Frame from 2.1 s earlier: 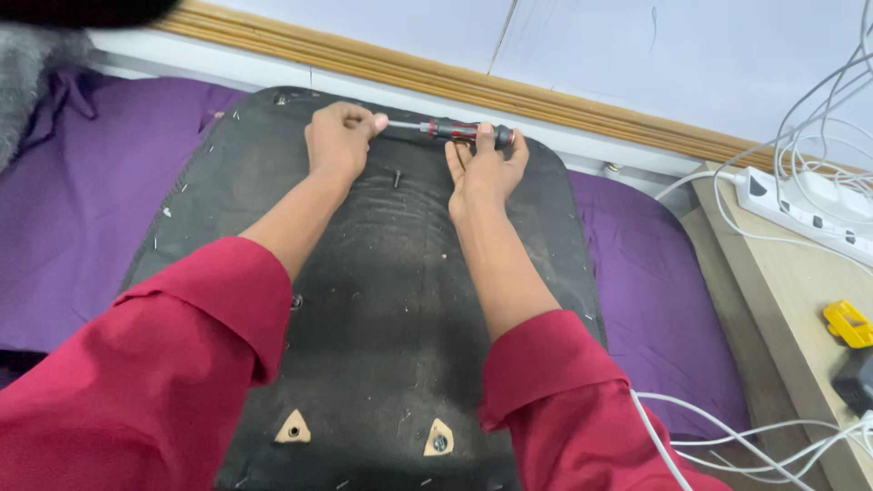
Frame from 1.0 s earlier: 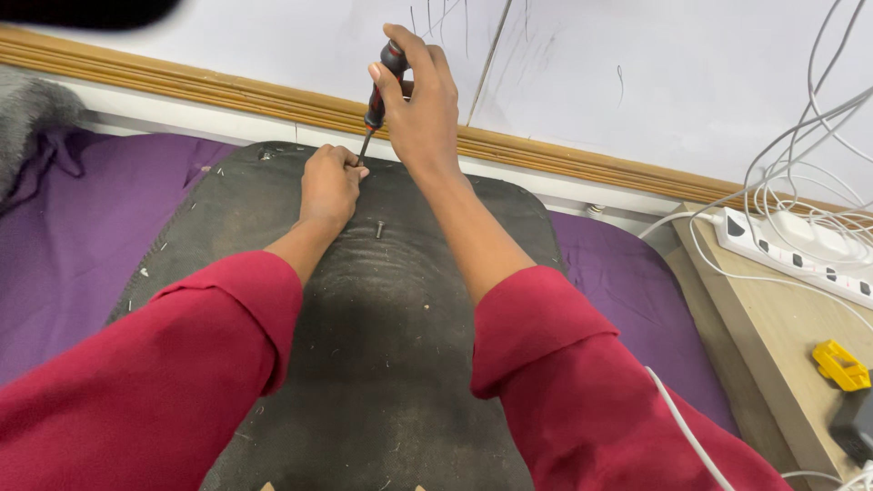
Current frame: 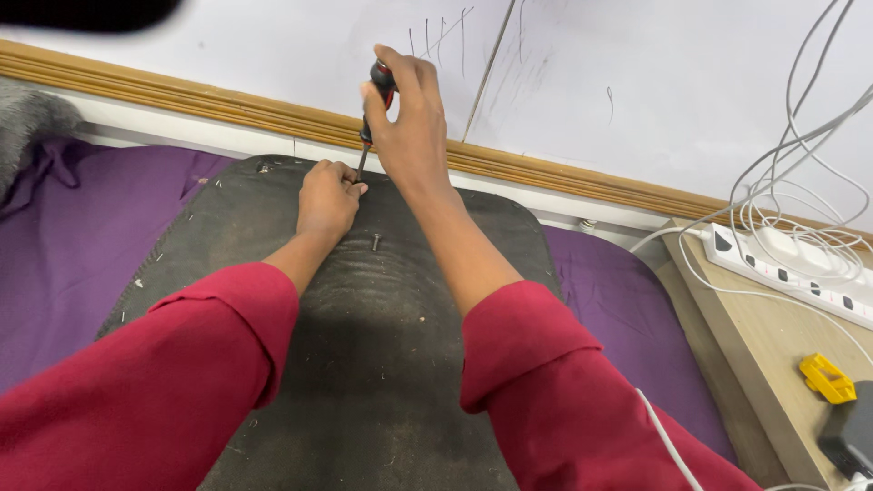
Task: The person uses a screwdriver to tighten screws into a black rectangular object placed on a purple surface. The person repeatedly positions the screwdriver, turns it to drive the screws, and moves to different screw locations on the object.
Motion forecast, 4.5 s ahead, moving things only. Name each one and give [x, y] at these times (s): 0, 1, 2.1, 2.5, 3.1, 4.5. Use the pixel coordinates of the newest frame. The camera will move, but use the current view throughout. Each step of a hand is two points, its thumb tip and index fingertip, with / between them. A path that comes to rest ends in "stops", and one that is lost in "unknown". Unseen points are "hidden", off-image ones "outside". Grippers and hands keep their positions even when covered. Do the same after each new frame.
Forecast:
red and black screwdriver: [371, 119] [366, 104] [364, 96] [369, 97] stops
right hand: [364, 89]/[378, 45] [367, 97]/[372, 33] [357, 111]/[373, 31] [365, 108]/[384, 28] [368, 107]/[393, 27] [363, 113]/[387, 34]

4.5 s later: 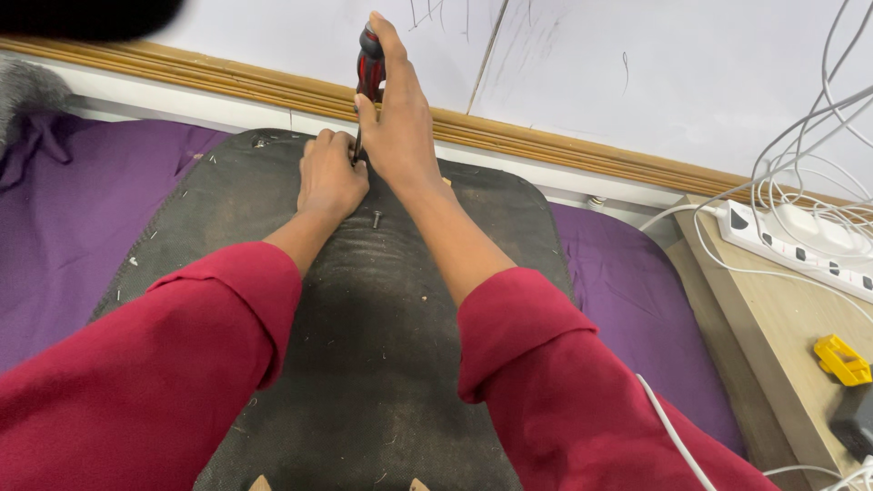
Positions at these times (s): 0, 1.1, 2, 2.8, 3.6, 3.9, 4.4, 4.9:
red and black screwdriver: [367, 89] [368, 87] [483, 212] [444, 229] [533, 239] [547, 217] [586, 247] [485, 161]
black chair seat: [366, 330] [366, 330] [366, 330] [366, 330] [363, 329] [367, 330] [389, 343] [394, 338]
small dark screw: [355, 160] [339, 153] hidden hidden [402, 264] stops
left hand: [362, 166]/[354, 150] [370, 168]/[347, 136] [378, 173]/[382, 160] [376, 156]/[361, 157] [299, 173]/[276, 144] [267, 182]/[177, 156] [306, 192]/[230, 181] [401, 185]/[392, 166]
right hand: [359, 98]/[380, 18] [357, 98]/[383, 20] [501, 183]/[541, 168] [449, 199]/[482, 171] [521, 205]/[538, 200] [527, 230]/[560, 215] [559, 254]/[594, 235] [460, 154]/[494, 134]

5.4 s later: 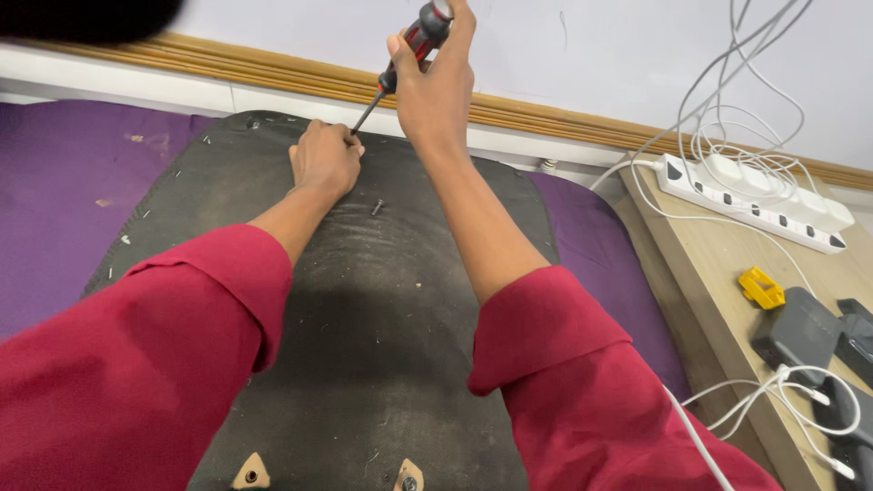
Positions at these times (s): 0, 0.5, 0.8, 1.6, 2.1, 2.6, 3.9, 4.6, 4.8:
red and black screwdriver: [397, 71] [379, 77] [364, 65] [358, 56] [356, 45] [351, 49] [360, 51] stops
small dark screw: [351, 135] [335, 119] [324, 118] [320, 117] [335, 106] [333, 108] [357, 108] stops
right hand: [396, 40]/outside [372, 57]/outside [359, 49]/outside [349, 37]/outside [355, 32]/outside [346, 25]/outside [361, 44]/outside [350, 44]/outside [356, 50]/outside

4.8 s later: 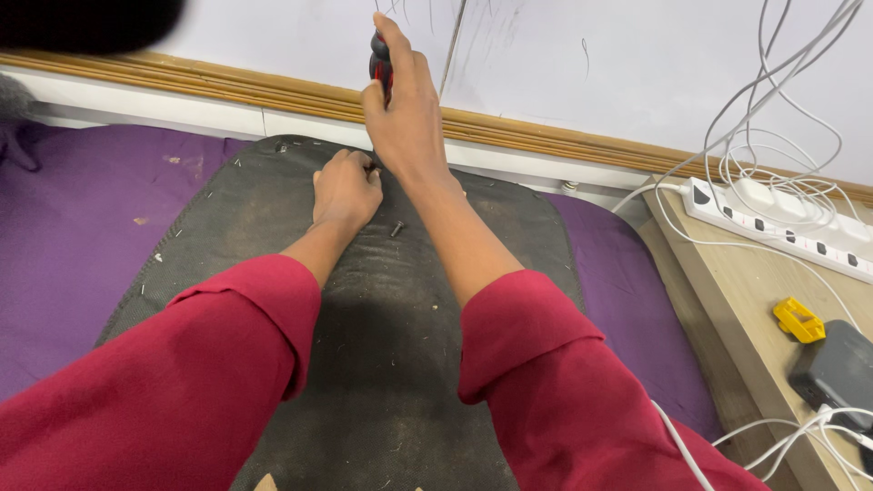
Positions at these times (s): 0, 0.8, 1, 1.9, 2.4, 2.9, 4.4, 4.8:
right hand: [378, 85]/[382, 17] [378, 107]/[403, 29] [382, 105]/[407, 23] [377, 110]/[407, 42] [389, 110]/[409, 34] [377, 105]/[406, 31] [376, 101]/[397, 25] [387, 84]/[409, 17]

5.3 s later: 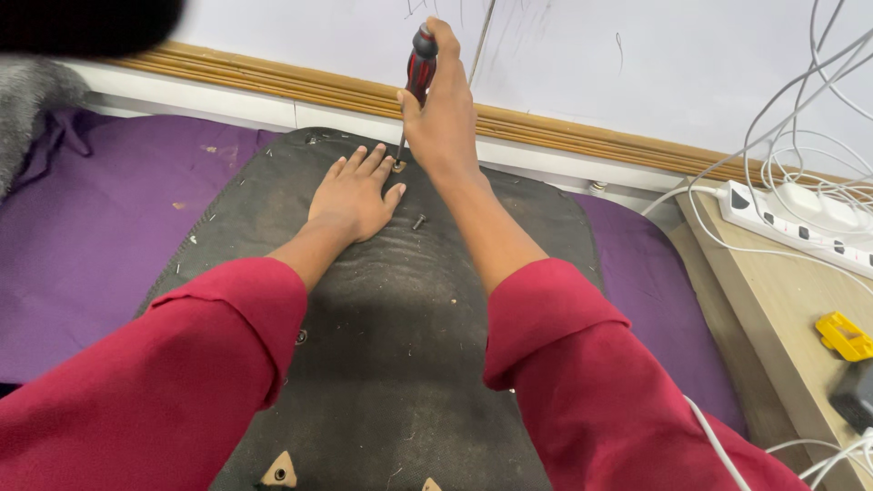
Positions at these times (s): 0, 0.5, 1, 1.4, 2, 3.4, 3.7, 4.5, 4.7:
red and black screwdriver: [415, 90] [409, 84] [405, 82] [393, 83] [405, 82] [396, 85] [401, 87] [416, 89] [412, 87]
right hand: [403, 91]/[434, 14] [402, 92]/[428, 15] [399, 96]/[417, 14] [390, 97]/[401, 13] [408, 89]/[420, 2] [390, 96]/[407, 13] [396, 97]/[417, 17] [405, 96]/[437, 17] [407, 98]/[428, 14]

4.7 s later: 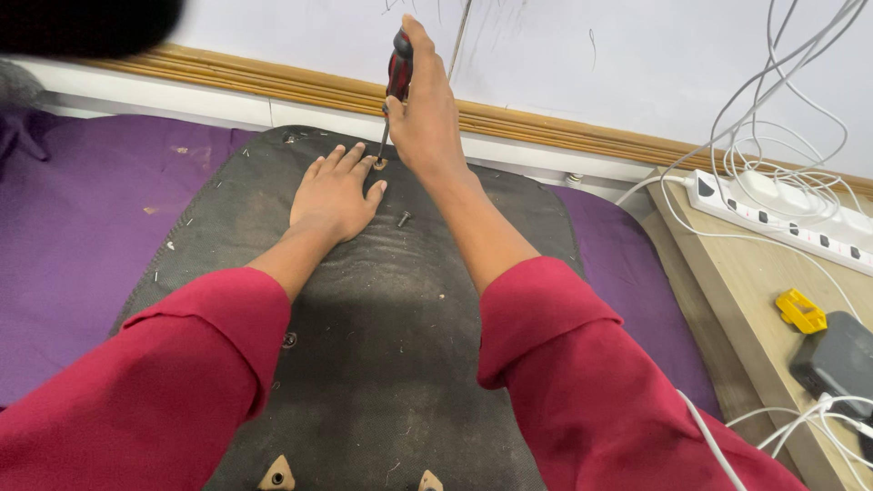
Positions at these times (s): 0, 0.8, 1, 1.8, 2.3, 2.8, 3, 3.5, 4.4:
right hand: [390, 101]/[410, 19] [368, 102]/[386, 28] [384, 96]/[392, 12] [391, 103]/[410, 24] [387, 103]/[417, 27] [405, 94]/[445, 24] [402, 97]/[433, 26] [391, 99]/[417, 14] [398, 106]/[418, 17]

